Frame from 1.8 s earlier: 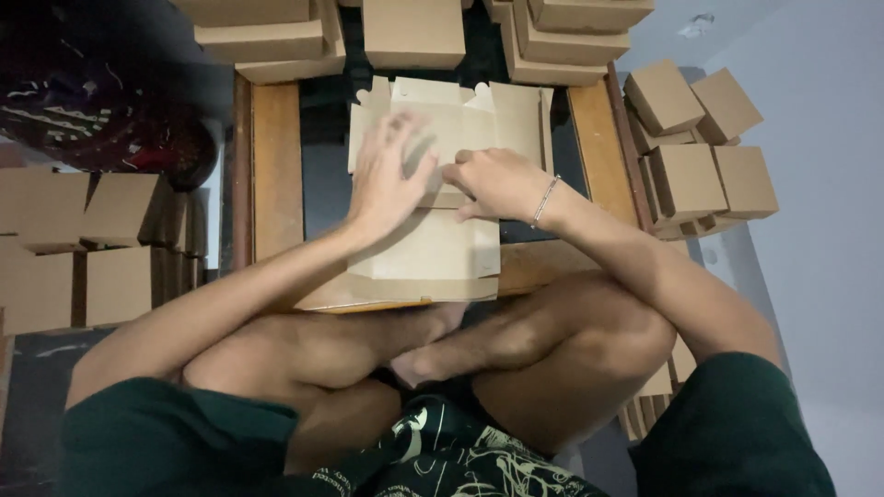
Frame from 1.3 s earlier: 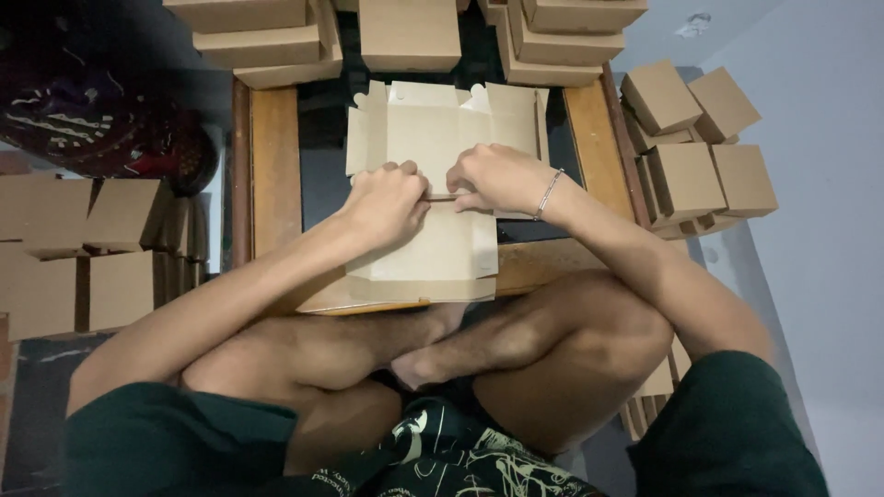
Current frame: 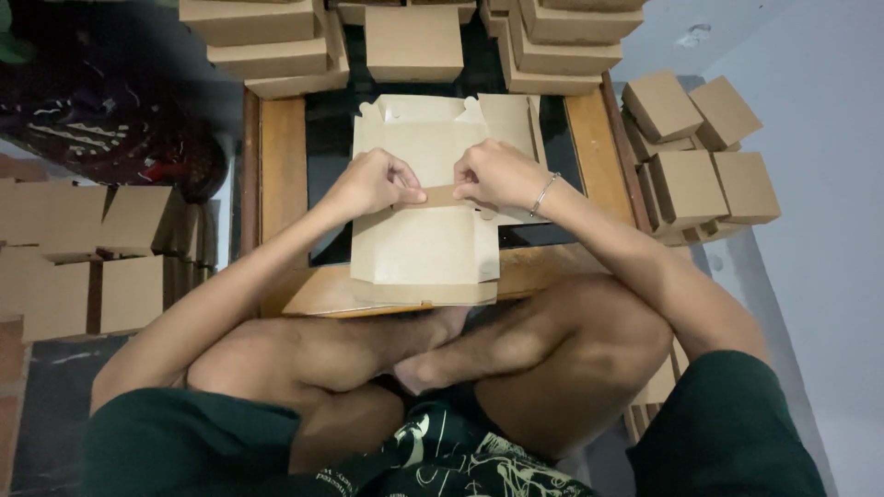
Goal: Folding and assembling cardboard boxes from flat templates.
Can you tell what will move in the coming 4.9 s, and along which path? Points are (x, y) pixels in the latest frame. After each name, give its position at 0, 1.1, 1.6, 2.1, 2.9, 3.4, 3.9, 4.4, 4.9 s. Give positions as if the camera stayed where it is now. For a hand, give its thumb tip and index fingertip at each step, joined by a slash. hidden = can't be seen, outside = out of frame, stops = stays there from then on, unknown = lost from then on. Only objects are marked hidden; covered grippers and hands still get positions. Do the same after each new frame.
left hand: (416, 202)/(415, 194) (417, 205)/(409, 196) (417, 208)/(392, 184) (419, 209)/(389, 197) (407, 209)/(394, 188) (407, 199)/(393, 179) (402, 215)/(393, 170) (432, 210)/(408, 169) (456, 211)/(428, 173)
right hand: (456, 198)/(469, 194) (454, 197)/(471, 192) (448, 208)/(474, 194) (436, 213)/(456, 187) (432, 226)/(465, 190) (434, 216)/(462, 176) (460, 210)/(475, 178) (462, 211)/(476, 180) (465, 205)/(475, 179)

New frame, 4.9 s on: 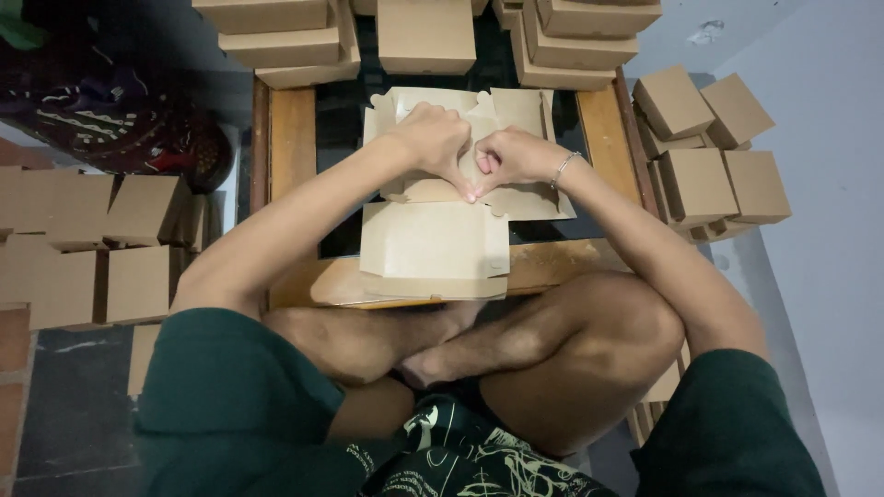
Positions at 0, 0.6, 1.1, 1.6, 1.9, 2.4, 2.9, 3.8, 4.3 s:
flat die-cut cardboard box template: (472, 149) (473, 149) (463, 144) (461, 143) (465, 142) (468, 139) (473, 138) (417, 148) (404, 161)
left hand: (471, 203)/(446, 163) (443, 205)/(427, 166) (398, 207)/(378, 167) (393, 201)/(378, 150) (459, 197)/(445, 152) (457, 191)/(447, 173) (441, 192)/(447, 181) (377, 199)/(381, 177) (421, 237)/(412, 199)
right hand: (481, 198)/(492, 174) (485, 197)/(497, 174) (542, 183)/(541, 149) (559, 180)/(554, 142) (555, 178)/(546, 135) (561, 169)/(565, 122) (575, 113)/(579, 99) (521, 109)/(518, 105) (483, 154)/(479, 137)

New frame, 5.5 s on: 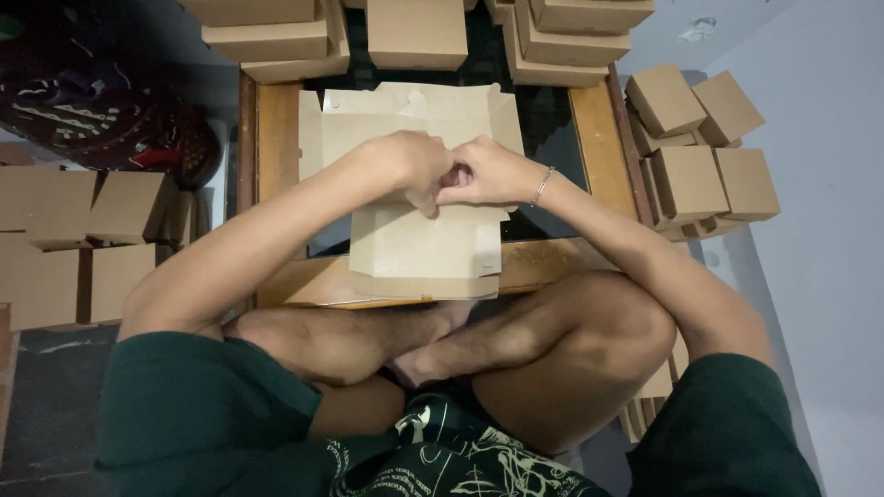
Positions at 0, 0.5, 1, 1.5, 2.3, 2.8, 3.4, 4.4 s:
left hand: (427, 212)/(434, 185) (412, 189)/(413, 171) (433, 202)/(399, 159) (430, 205)/(400, 160) (427, 205)/(403, 158) (446, 200)/(416, 164) (414, 208)/(402, 157) (416, 206)/(403, 164)
right hand: (438, 201)/(455, 187) (434, 189)/(452, 187) (441, 184)/(463, 185) stops

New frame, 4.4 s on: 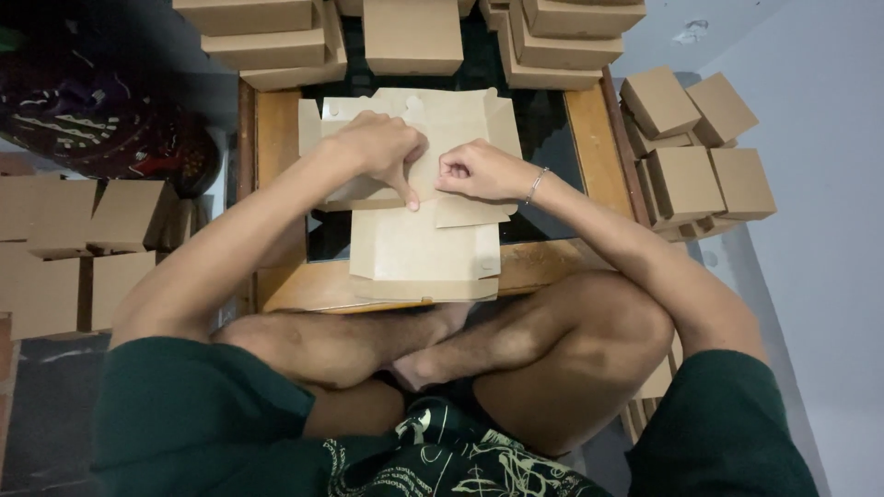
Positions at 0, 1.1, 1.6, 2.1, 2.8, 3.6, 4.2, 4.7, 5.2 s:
flat die-cut cardboard box template: (409, 155) (408, 152) (391, 151) stops
left hand: (413, 209)/(398, 169) (425, 199)/(415, 197) (399, 200)/(395, 199) (426, 222)/(414, 190) (434, 196)/(412, 197) (418, 188)/(415, 181) (412, 190)/(392, 179) (426, 185)/(395, 179) (425, 176)/(396, 176)
right hand: (440, 185)/(462, 187) (440, 184)/(458, 186) (464, 224)/(453, 184) (465, 234)/(446, 185) (458, 192)/(463, 193) (465, 189)/(481, 179) (464, 202)/(489, 184) (451, 201)/(476, 184) (424, 202)/(452, 182)

